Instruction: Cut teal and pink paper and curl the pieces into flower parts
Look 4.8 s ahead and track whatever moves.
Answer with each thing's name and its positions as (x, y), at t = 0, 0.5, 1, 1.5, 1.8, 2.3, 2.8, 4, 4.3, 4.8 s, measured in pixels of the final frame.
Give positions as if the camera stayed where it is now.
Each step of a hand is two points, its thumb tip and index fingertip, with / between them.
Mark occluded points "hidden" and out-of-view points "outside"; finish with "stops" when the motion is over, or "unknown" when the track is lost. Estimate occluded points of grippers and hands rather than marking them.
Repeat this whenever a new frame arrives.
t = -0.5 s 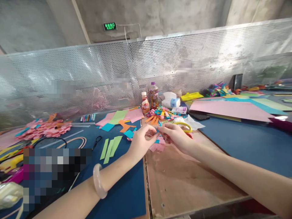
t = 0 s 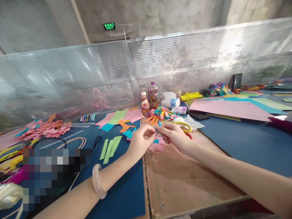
left hand: (158, 134)/(156, 133) (155, 132)/(154, 132) (155, 131)/(153, 130) (154, 129)/(154, 131) (157, 131)/(157, 134) (157, 131)/(156, 135) (156, 129)/(156, 129) (155, 130)/(154, 130) (154, 128)/(153, 130) (156, 131)/(156, 130)
right hand: (158, 127)/(163, 134) (158, 128)/(162, 134) (158, 128)/(161, 133) (158, 127)/(162, 133) (158, 127)/(161, 134) (157, 127)/(161, 135) (157, 130)/(161, 136) (157, 133)/(157, 137) (160, 133)/(157, 132) (160, 131)/(157, 130)

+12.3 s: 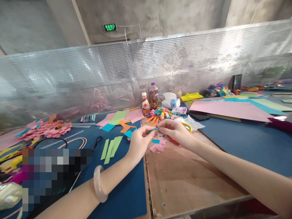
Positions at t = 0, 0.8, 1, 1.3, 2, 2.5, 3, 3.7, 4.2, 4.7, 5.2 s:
right hand: (159, 129)/(158, 129) (161, 126)/(162, 131) (161, 127)/(162, 133) (161, 127)/(163, 134) (162, 132)/(165, 134) (163, 133)/(165, 133) (162, 131)/(166, 134) (162, 133)/(165, 136) (162, 130)/(165, 135) (162, 131)/(158, 131) (163, 132)/(160, 134)

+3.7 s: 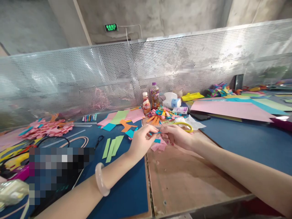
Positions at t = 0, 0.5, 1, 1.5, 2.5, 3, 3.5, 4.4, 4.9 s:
small teal paper strip: (158, 133) (159, 131) (157, 129) (160, 130) (155, 132) (163, 139) (166, 142) (164, 140) (163, 140)
left hand: (157, 134)/(157, 134) (158, 134)/(160, 131) (157, 131)/(156, 131) (158, 133)/(160, 129) (162, 136)/(163, 139) (165, 138)/(165, 139) (165, 139)/(165, 141) (164, 142)/(166, 139) (163, 141)/(166, 138)
right hand: (163, 132)/(166, 135) (163, 130)/(166, 134) (163, 131)/(159, 131) (163, 132)/(161, 133) (163, 136)/(163, 139) (169, 142)/(164, 141) (170, 145)/(164, 143) (171, 140)/(167, 141) (171, 139)/(168, 140)

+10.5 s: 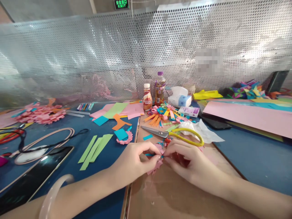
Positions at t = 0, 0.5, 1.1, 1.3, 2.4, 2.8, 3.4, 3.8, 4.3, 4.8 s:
left hand: (158, 157)/(162, 156) (158, 157)/(162, 156) (158, 159)/(162, 158) (159, 159)/(163, 158) (162, 159)/(164, 156) (161, 163)/(164, 158) (159, 156)/(161, 154) (161, 157)/(161, 155) (161, 161)/(163, 160) (159, 163)/(162, 161)

